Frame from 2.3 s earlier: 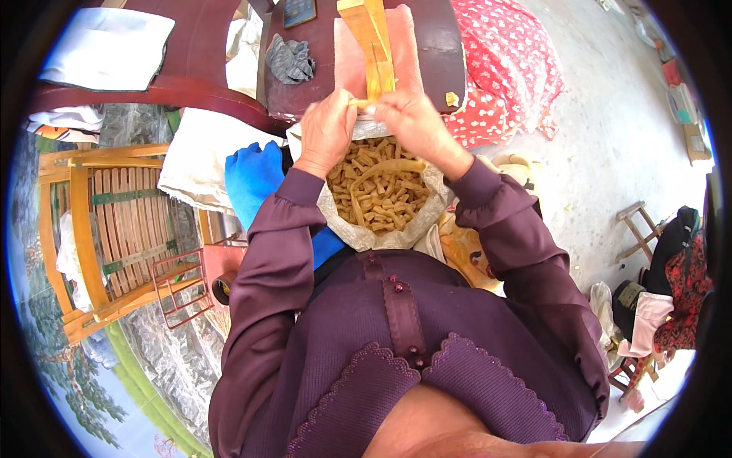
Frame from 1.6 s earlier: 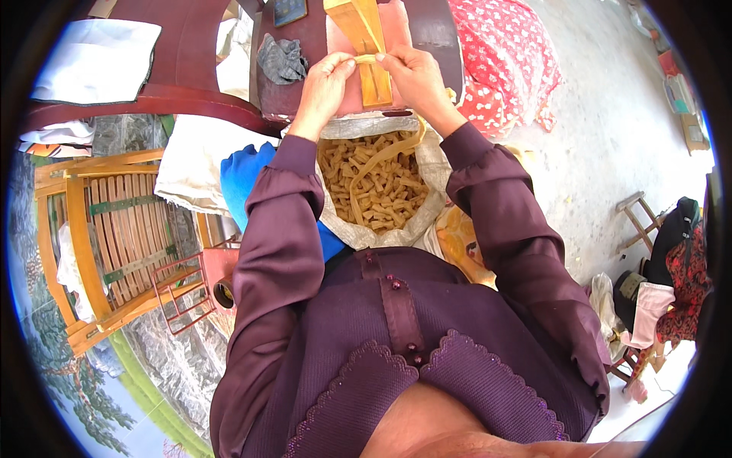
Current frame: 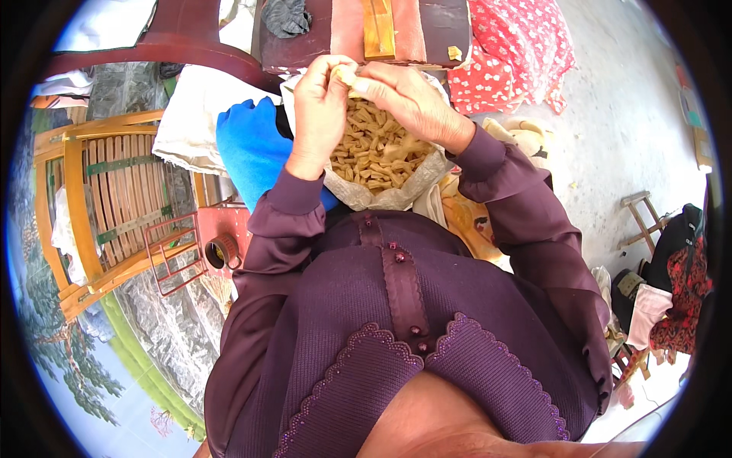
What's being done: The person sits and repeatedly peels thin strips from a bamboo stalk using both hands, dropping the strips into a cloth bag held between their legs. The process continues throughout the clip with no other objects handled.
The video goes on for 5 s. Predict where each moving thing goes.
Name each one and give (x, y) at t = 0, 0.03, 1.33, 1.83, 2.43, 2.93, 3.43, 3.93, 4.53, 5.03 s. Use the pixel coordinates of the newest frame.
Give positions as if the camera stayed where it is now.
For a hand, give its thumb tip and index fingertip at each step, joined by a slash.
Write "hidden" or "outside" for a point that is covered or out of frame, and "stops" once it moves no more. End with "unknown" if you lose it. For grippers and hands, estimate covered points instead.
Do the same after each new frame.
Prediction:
long yellow strip: (347, 76) (346, 75) (381, 59) (356, 90) (367, 35) (372, 10) (381, 28) (359, 95) (363, 91) (362, 80)
left hand: (351, 72)/(357, 66) (351, 72)/(357, 67) (351, 79)/(353, 63) (353, 99)/(357, 79) (355, 40)/(358, 35) (356, 12)/(362, 15) (359, 60)/(361, 62) (356, 89)/(365, 86) (344, 84)/(354, 63) (349, 81)/(365, 73)
right hand: (358, 82)/(359, 89) (360, 83)/(361, 86) (402, 32)/(408, 44) (354, 97)/(361, 99) (383, 38)/(384, 44) (389, 11)/(392, 18) (387, 39)/(393, 39) (357, 90)/(355, 91) (366, 70)/(355, 86) (371, 66)/(368, 67)

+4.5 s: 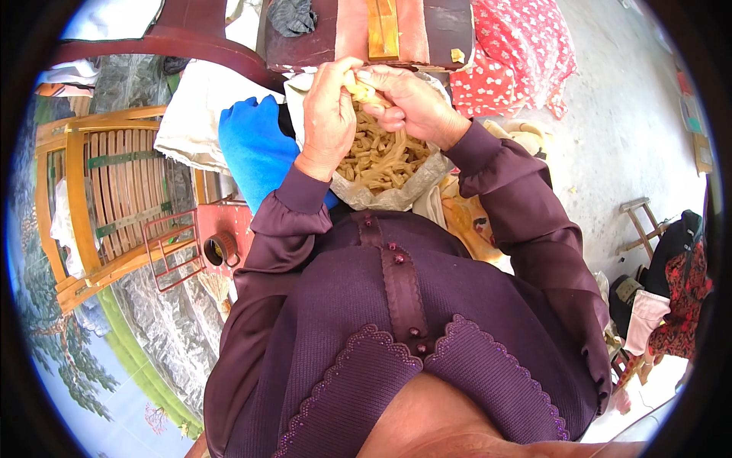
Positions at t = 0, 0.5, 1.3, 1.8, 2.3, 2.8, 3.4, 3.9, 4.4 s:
long yellow strip: (364, 92) (363, 81) (380, 63) (368, 66) (395, 84) (378, 66) (366, 51) (376, 24) (382, 40)
left hand: (345, 84)/(356, 63) (351, 81)/(366, 73) (364, 67)/(369, 69) (335, 74)/(340, 76) (394, 101)/(377, 119) (357, 88)/(347, 57) (364, 53)/(361, 52) (357, 24)/(363, 26) (366, 39)/(359, 42)
right hand: (367, 71)/(356, 87) (373, 66)/(369, 68) (399, 31)/(389, 52) (395, 40)/(398, 54) (378, 50)/(384, 51) (388, 37)/(392, 47) (378, 44)/(380, 44) (392, 20)/(397, 27) (396, 29)/(404, 34)

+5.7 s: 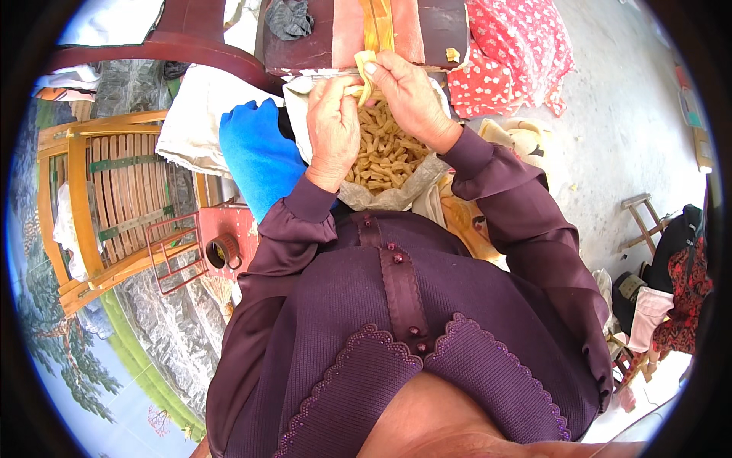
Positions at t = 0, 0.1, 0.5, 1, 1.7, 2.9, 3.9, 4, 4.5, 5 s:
long yellow strip: (365, 78) (357, 87) (355, 81) (354, 76) (390, 28) (369, 38) (422, 26) (446, 12) hidden hidden
short knotted yellow piece: hidden hidden hidden hidden hidden hidden (369, 94) (377, 113) (393, 167) hidden
left hand: (349, 91)/(353, 81) (345, 83)/(348, 69) (346, 76)/(352, 73) (343, 66)/(350, 65) (305, 71)/(291, 52) (357, 43)/(365, 39) (359, 97)/(366, 93) (369, 116)/(375, 111) (388, 168)/(389, 159) (404, 112)/(399, 109)
right hand: (366, 69)/(363, 75) (366, 69)/(358, 83) (353, 93)/(367, 82) (366, 71)/(353, 78) (426, 22)/(416, 32) (383, 30)/(386, 31) (426, 20)/(418, 19) (451, 19)/(445, 16) (511, 38)/(506, 39) (475, 21)/(470, 17)

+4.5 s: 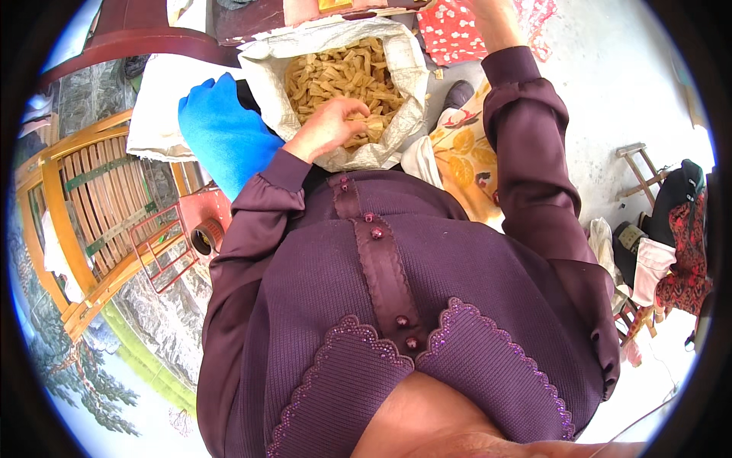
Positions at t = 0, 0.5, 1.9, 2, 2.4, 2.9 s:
long yellow strip: hidden hidden (322, 125) (309, 148) (323, 138) (338, 142)
left hand: (362, 123)/(363, 113) (374, 63)/(369, 61) (276, 135)/(262, 155) (259, 164)/(236, 171) (347, 79)/(354, 71) (394, 78)/(388, 78)
right hand: outside outside (360, 118)/(330, 101) (366, 134)/(351, 128) (349, 150)/(351, 138) (361, 134)/(354, 125)

